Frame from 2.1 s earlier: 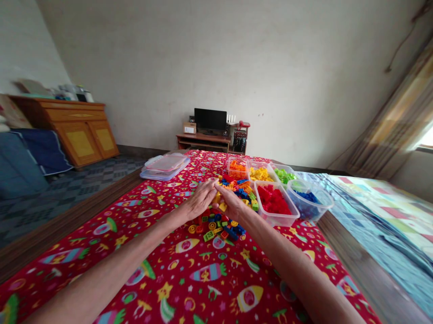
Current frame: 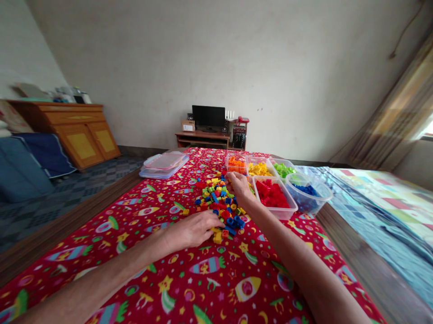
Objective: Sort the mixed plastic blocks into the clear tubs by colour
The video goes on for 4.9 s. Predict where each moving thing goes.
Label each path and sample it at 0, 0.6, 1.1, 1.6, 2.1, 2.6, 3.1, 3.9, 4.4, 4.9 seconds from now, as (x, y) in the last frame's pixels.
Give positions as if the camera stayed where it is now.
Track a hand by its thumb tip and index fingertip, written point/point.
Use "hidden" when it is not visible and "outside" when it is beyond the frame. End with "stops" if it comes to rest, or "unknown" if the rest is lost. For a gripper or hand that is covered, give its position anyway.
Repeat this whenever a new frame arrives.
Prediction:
handful of yellow blocks: hidden (222, 189) (222, 190) (246, 176) (267, 164) hidden hidden hidden hidden hidden
few yellow blocks: (216, 231) (202, 188) (213, 186) hidden hidden hidden hidden hidden hidden hidden
left hand: (214, 231)/(224, 229) (210, 191)/(213, 183) (220, 186)/(223, 179) (209, 179)/(211, 172) (194, 185)/(197, 182) (197, 188)/(201, 189) stops
right hand: (227, 176)/(227, 179) (218, 178)/(217, 184) (220, 174)/(217, 182) unknown

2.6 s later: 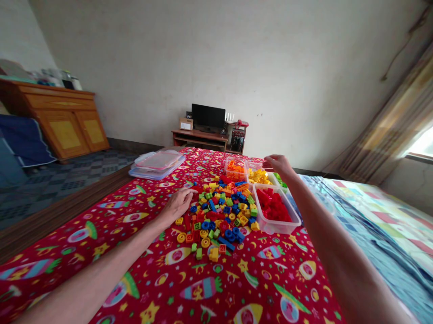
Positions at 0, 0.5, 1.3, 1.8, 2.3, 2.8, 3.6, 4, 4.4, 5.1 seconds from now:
handful of yellow blocks: hidden hidden hidden hidden (240, 217) (236, 219) (232, 219) (237, 208) (250, 185) hidden
right hand: (264, 158)/(263, 161) (229, 183)/(229, 192) (244, 203)/(236, 198) (244, 198)/(236, 196) (245, 215)/(239, 213) (243, 217)/(238, 216) (234, 223)/(240, 226) (238, 212)/(237, 212) (246, 189)/(249, 194) (253, 170)/(250, 175)

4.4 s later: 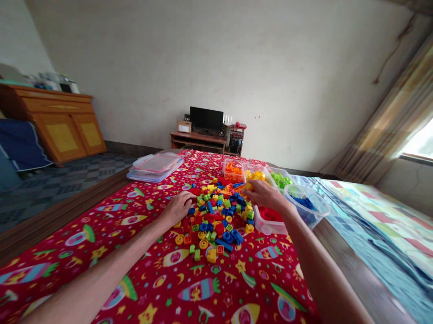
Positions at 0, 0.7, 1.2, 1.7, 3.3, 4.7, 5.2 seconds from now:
handful of green blocks: hidden hidden hidden (198, 200) (214, 196) hidden hidden
left hand: (191, 200)/(197, 200) (191, 200)/(197, 200) (192, 199)/(197, 199) (201, 203)/(204, 197) (218, 191)/(219, 182) (193, 190)/(196, 195) (189, 192)/(194, 188)
right hand: (244, 191)/(246, 195) (250, 172)/(248, 176) (236, 193)/(233, 196) (232, 206)/(222, 200) (217, 185)/(213, 192) unknown

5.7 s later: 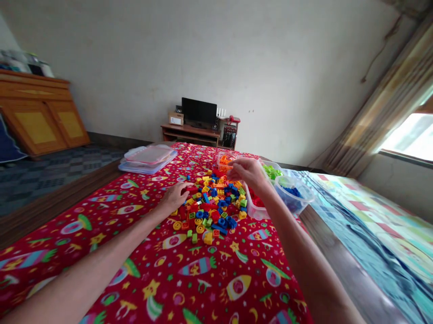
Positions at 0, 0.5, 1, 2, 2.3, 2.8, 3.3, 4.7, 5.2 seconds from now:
handful of red blocks: hidden (185, 187) hidden hidden (202, 203) (208, 193) hidden hidden hidden
left hand: (188, 191)/(193, 185) (186, 188)/(191, 183) (195, 188)/(196, 188) (206, 209)/(211, 204) (205, 209)/(210, 205) (213, 194)/(217, 184) (214, 191)/(221, 175) (185, 200)/(187, 198) (178, 211)/(182, 204)
right hand: (231, 167)/(226, 168) (218, 190)/(210, 189) (210, 207)/(210, 205) (216, 186)/(214, 191) (214, 187)/(212, 192) (215, 184)/(206, 190) (204, 186)/(203, 190) (223, 196)/(220, 201) (212, 222)/(208, 214)

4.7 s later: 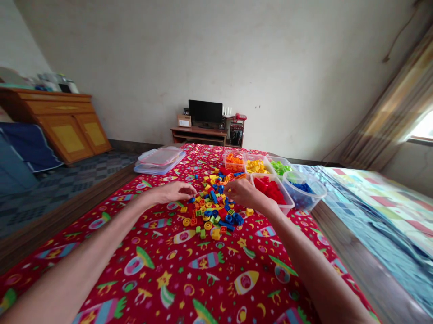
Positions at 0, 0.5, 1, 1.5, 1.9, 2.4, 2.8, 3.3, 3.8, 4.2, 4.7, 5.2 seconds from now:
handful of red blocks: hidden (188, 199) (194, 199) (211, 189) (206, 190) (205, 186) (215, 185) hidden hidden hidden hidden hidden
small red block: hidden hidden hidden hidden hidden hidden hidden hidden hidden hidden (210, 192) (223, 186)
left hand: (193, 198)/(196, 196) (188, 208)/(191, 202) (192, 210)/(197, 207) (210, 190)/(217, 189) (205, 192)/(212, 190) (209, 192)/(214, 186) (217, 189)/(221, 179) (218, 182)/(222, 172) (217, 189)/(223, 190) (217, 196)/(218, 196) (216, 196)/(216, 195) (225, 187)/(227, 185)
right hand: (229, 193)/(227, 198) (219, 218)/(215, 211) (226, 195)/(223, 193) (220, 200)/(216, 195) (220, 200)/(214, 199) (222, 196)/(216, 193) (217, 185)/(219, 182) (215, 178)/(216, 185) (255, 166)/(255, 170) (274, 173)/(271, 175) (264, 169)/(261, 172) (225, 193)/(216, 189)

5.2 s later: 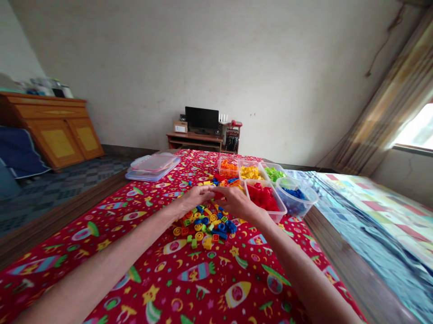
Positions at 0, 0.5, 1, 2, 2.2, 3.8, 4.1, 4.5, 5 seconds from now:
small red block: (216, 193) (244, 181) hidden hidden hidden hidden hidden hidden hidden
handful of blue blocks: hidden hidden hidden (198, 207) (200, 209) (197, 203) (201, 195) (215, 204) (245, 179)
left hand: (218, 194)/(220, 192) (213, 195)/(211, 190) (208, 193)/(207, 189) (191, 209)/(199, 207) (201, 218)/(206, 214) (202, 210)/(202, 212) (204, 189)/(209, 192) (216, 191)/(220, 185) (207, 183)/(211, 178)
right hand: (218, 201)/(209, 196) (243, 185)/(239, 182) (252, 184)/(249, 183) (229, 206)/(229, 212) (221, 210)/(221, 213) (216, 216)/(214, 214) (207, 197)/(208, 202) (213, 188)/(209, 196) (239, 173)/(243, 174)

